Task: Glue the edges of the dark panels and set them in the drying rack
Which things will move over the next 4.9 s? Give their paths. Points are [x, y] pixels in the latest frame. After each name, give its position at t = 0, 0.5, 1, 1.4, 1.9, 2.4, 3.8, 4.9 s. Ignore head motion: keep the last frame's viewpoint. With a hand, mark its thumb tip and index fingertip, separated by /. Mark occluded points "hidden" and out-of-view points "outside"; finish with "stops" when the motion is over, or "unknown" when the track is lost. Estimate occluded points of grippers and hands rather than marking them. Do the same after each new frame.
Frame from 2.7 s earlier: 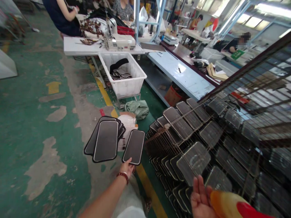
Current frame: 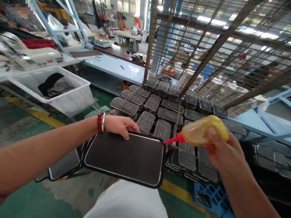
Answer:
yellow glue bottle with red nozzle: [203, 131] [202, 133] [203, 138] [206, 147] [211, 147] [201, 148] [173, 158] [177, 156]
dark rounded panel with white outline: [126, 157] [125, 159] [123, 153] [124, 147] [131, 148] [133, 150] [134, 129] [138, 125]
left hand: [128, 143]/[138, 141] [128, 143]/[139, 142] [127, 139]/[137, 137] [125, 134]/[136, 131] [128, 134]/[135, 128] [131, 136]/[136, 130] [127, 124]/[131, 119] [130, 127]/[130, 119]
right hand: [210, 128]/[207, 122] [208, 131]/[208, 123] [210, 138]/[208, 126] [214, 147]/[209, 133] [219, 144]/[217, 137] [208, 146]/[208, 143] [177, 157]/[181, 147] [179, 158]/[190, 148]

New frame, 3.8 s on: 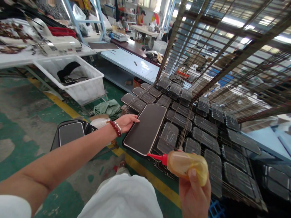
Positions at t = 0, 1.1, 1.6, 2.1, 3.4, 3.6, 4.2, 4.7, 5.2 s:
yellow glue bottle with red nozzle: [186, 167] [191, 166] [185, 156] [176, 152] [239, 145] [237, 150] [225, 154] [208, 160] [195, 166]
dark rounded panel with white outline: [146, 129] [150, 126] [147, 117] hidden [149, 141] [149, 141] [151, 144] [152, 141] [153, 137]
left hand: [139, 123]/[144, 118] [143, 126]/[143, 118] [146, 123]/[146, 119] unknown
right hand: [193, 168]/[195, 157] [195, 169]/[207, 161] [194, 155]/[186, 149] [186, 150]/[178, 142] [250, 146]/[251, 133] [250, 149]/[247, 139] [235, 153]/[233, 149] [216, 160]/[212, 152] [202, 166]/[202, 156]

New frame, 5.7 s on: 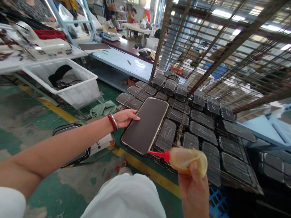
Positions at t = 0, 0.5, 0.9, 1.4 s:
yellow glue bottle with red nozzle: [187, 161] [178, 151] [190, 129] [198, 139]
dark rounded panel with white outline: [145, 125] [145, 122] [154, 139] [155, 139]
left hand: [139, 121]/[146, 116] [141, 122]/[142, 117] [149, 133]/[153, 128] [150, 131]/[153, 126]
right hand: [194, 160]/[193, 151] [187, 148]/[184, 144] [195, 129]/[202, 127] [202, 142]/[217, 135]

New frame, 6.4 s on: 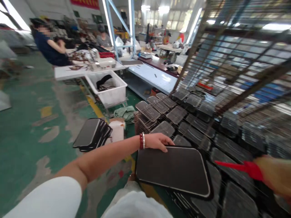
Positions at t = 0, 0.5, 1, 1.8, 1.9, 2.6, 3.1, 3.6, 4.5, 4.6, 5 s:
dark rounded panel with white outline: [173, 170] [183, 186] [183, 187] [182, 171] [183, 170] [187, 173] [186, 169] [187, 165] [191, 150] [193, 151] [194, 150]
left hand: [168, 156]/[174, 150] [191, 172]/[197, 170] [191, 172]/[198, 171] [189, 157]/[194, 155] [189, 155]/[194, 152] [191, 153]/[190, 146] [188, 150]/[189, 145] [186, 148]/[188, 144] [180, 143]/[180, 137] [181, 146]/[181, 139] [183, 147]/[183, 138]

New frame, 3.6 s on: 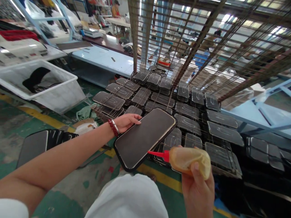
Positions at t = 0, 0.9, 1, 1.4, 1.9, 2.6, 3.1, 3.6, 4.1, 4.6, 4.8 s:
yellow glue bottle with red nozzle: [188, 162] [207, 157] [209, 158] [198, 165] [214, 161] [169, 152] [175, 150] [180, 153] [236, 145] [228, 148] [223, 151]
dark rounded panel with white outline: [145, 138] [147, 124] [148, 124] [149, 123] [148, 125] [152, 118] [154, 132] [153, 140] [141, 146] [142, 149] [143, 148]
left hand: [141, 125]/[143, 120] [136, 122]/[136, 117] [138, 124]/[137, 118] [139, 124]/[139, 117] [137, 125]/[137, 119] [149, 128]/[148, 126] [149, 139]/[152, 142] [148, 131]/[156, 126] [136, 134]/[148, 132] [138, 133]/[150, 130] [139, 133]/[150, 129]
right hand: [196, 161]/[197, 150] [214, 158]/[215, 153] [215, 159]/[219, 154] [203, 165]/[211, 156] [217, 162]/[233, 156] [178, 150]/[173, 143] [185, 146]/[178, 138] [189, 148]/[180, 140] [249, 145]/[245, 130] [236, 147]/[237, 142] [231, 149]/[232, 145]

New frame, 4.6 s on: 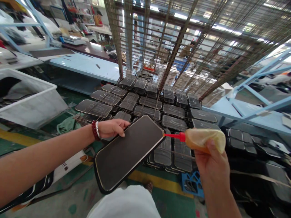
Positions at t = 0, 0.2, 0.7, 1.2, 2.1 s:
yellow glue bottle with red nozzle: [204, 140] [201, 143] [186, 153] [175, 163] [165, 160]
dark rounded panel with white outline: [129, 153] [130, 153] [132, 150] [133, 144] [134, 130]
left hand: [124, 138]/[136, 134] [125, 138]/[137, 133] [126, 137]/[137, 132] [125, 134]/[135, 128] [126, 130]/[128, 123]
right hand: [209, 138]/[210, 133] [206, 140]/[207, 137] [192, 151]/[191, 145] [180, 160]/[181, 151] [172, 156]/[169, 152]

